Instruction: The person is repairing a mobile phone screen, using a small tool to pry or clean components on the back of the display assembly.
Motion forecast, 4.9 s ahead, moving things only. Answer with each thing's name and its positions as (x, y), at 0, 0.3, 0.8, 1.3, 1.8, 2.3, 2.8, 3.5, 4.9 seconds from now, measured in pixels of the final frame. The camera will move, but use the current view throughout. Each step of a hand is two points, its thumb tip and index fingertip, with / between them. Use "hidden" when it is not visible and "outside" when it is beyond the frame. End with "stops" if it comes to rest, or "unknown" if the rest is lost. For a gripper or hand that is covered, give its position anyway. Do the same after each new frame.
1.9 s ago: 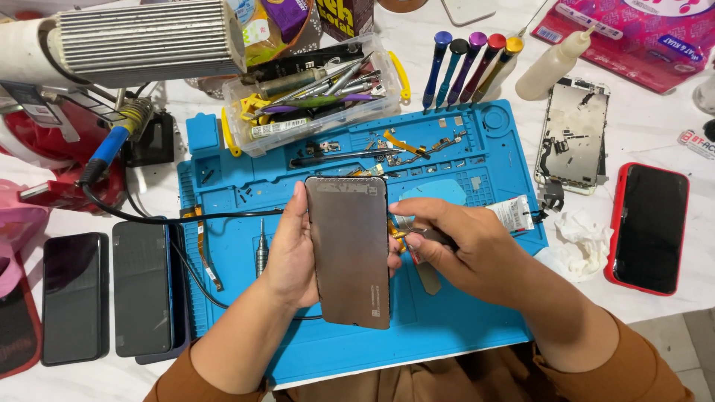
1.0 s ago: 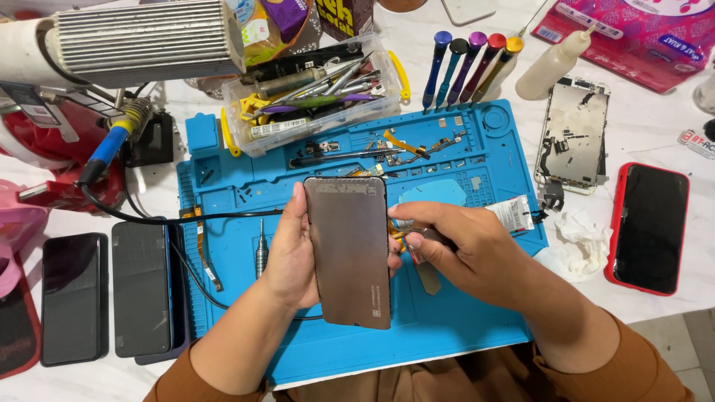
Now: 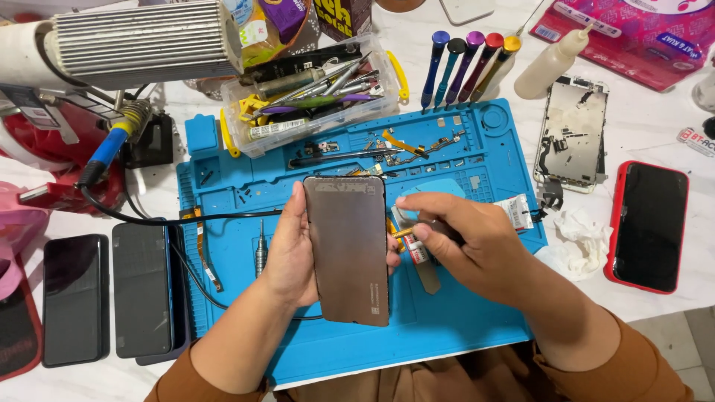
left hand: (296, 185)/(381, 202) (295, 184)/(381, 201) (297, 187)/(382, 199) (297, 187)/(382, 199) (299, 186)/(381, 198) (299, 186)/(384, 199) (296, 187)/(382, 198) (301, 190)/(389, 208) (308, 192)/(392, 214)
right hand: (423, 231)/(408, 204) (415, 240)/(399, 208) (415, 242)/(394, 212) (426, 224)/(410, 203) (420, 236)/(403, 198) (419, 239)/(400, 199) (417, 244)/(395, 200) (418, 237)/(401, 202) (426, 224)/(410, 197)

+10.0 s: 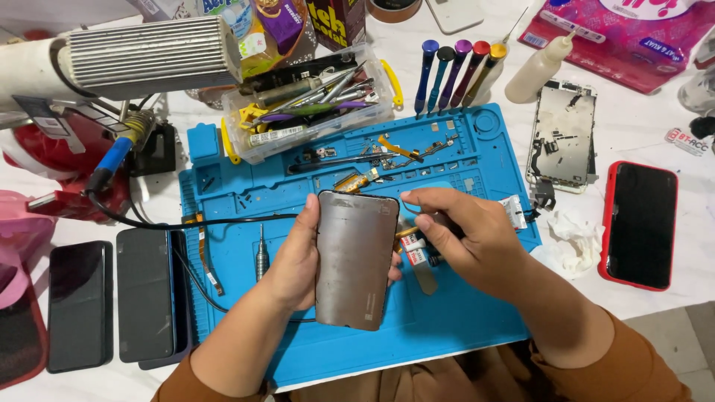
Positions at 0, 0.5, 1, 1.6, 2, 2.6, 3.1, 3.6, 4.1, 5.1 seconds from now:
phone display panel with grey metallic back: (355, 259) (357, 259) (361, 258) (354, 272) (356, 271) (339, 288) stops
left hand: (310, 196)/(395, 221) (313, 197)/(396, 217) (336, 205)/(392, 219) (350, 216)/(356, 191) (341, 209)/(357, 194) (366, 241)/(359, 247) (376, 254)/(385, 223) (368, 250)/(374, 253) (337, 218)/(339, 220) (359, 231)/(363, 236)
right hand: (423, 221)/(409, 197) (429, 212)/(420, 186) (448, 203)/(459, 167) (453, 215)/(456, 200) (457, 200)/(455, 184) (439, 202)/(440, 186) (420, 220)/(423, 221) (422, 238)/(425, 211) (431, 233)/(431, 203) (431, 230)/(430, 204)

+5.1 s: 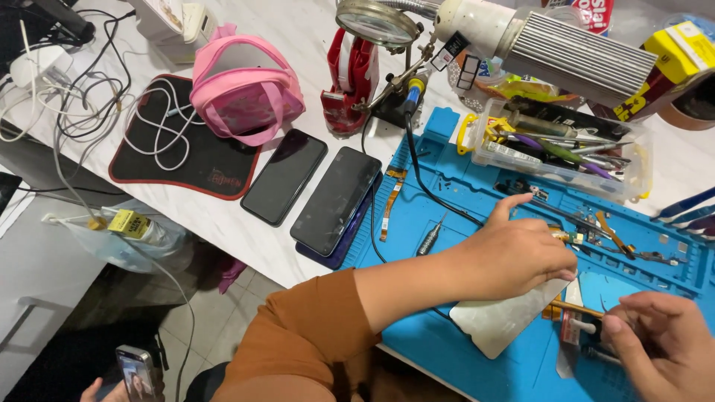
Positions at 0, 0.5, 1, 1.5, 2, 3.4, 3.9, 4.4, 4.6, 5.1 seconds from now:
phone display panel with grey metallic back: (512, 305) (512, 305) (512, 305) (521, 302) (528, 308) (536, 326) (532, 336) (581, 280) (582, 270) (597, 290)
left hand: (568, 276)/(561, 282) (571, 275)/(562, 273) (552, 260)/(583, 261) (559, 301)/(587, 239) (559, 294)/(593, 237) (565, 314)/(601, 249) (562, 313)/(601, 270) (572, 245)/(589, 209) (569, 235)/(574, 238) (592, 280)/(584, 258)
right hand: (610, 323)/(626, 300) (608, 322)/(623, 297) (602, 318)/(618, 300) (606, 319)/(618, 299) (607, 319)/(619, 299) (603, 319)/(616, 297) (605, 320)/(617, 299) (617, 322)/(631, 298) (618, 320)/(639, 294) (700, 332)/outside

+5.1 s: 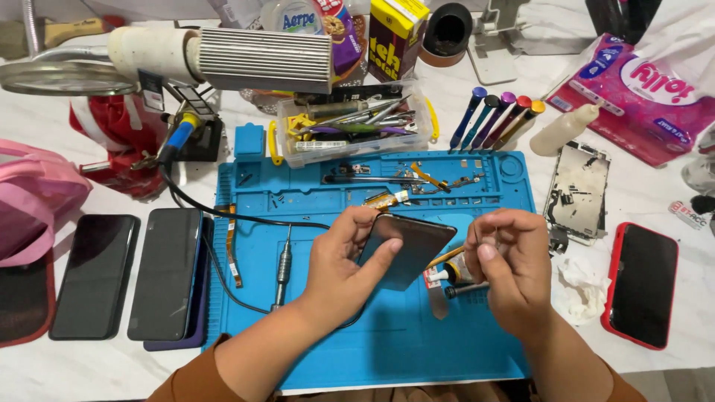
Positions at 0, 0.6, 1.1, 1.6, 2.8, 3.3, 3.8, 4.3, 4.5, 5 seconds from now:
left hand: (397, 245)/(385, 228) (393, 246)/(385, 222) (387, 239)/(383, 211) (388, 241)/(387, 217) (387, 242)/(386, 215) (392, 249)/(390, 220) (389, 243)/(385, 215) stops
right hand: (485, 245)/(487, 228) (452, 269)/(444, 240) (453, 273)/(434, 248) (454, 268)/(433, 252) (450, 268)/(437, 253) (451, 265)/(438, 256) (449, 268)/(434, 254) (450, 264)/(434, 256) (462, 253)/(451, 246) (448, 265)/(435, 252)

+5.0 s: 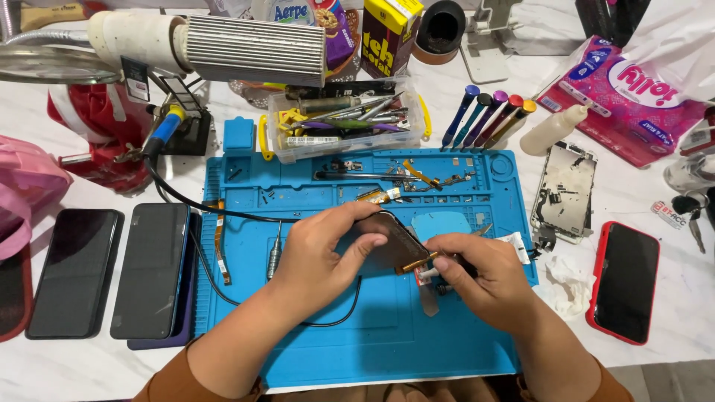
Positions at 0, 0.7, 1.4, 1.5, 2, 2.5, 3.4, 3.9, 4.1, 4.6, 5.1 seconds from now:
phone display panel with grey metallic back: (389, 243) (388, 242) (393, 250) (392, 249) (391, 251) (401, 267) stops
left hand: (381, 237)/(378, 208) (381, 236)/(377, 209) (388, 247)/(384, 216) (386, 246)/(385, 217) (387, 247)/(386, 218) (398, 262)/(406, 241) stops
right hand: (440, 261)/(427, 248) (443, 260)/(428, 242) (444, 254)/(428, 240) (443, 252)/(428, 240) (437, 261)/(422, 244) (438, 263)/(424, 246) (452, 251)/(439, 239) (438, 265)/(424, 245) (437, 264)/(424, 244) (445, 256)/(432, 241) (437, 263)/(423, 241)

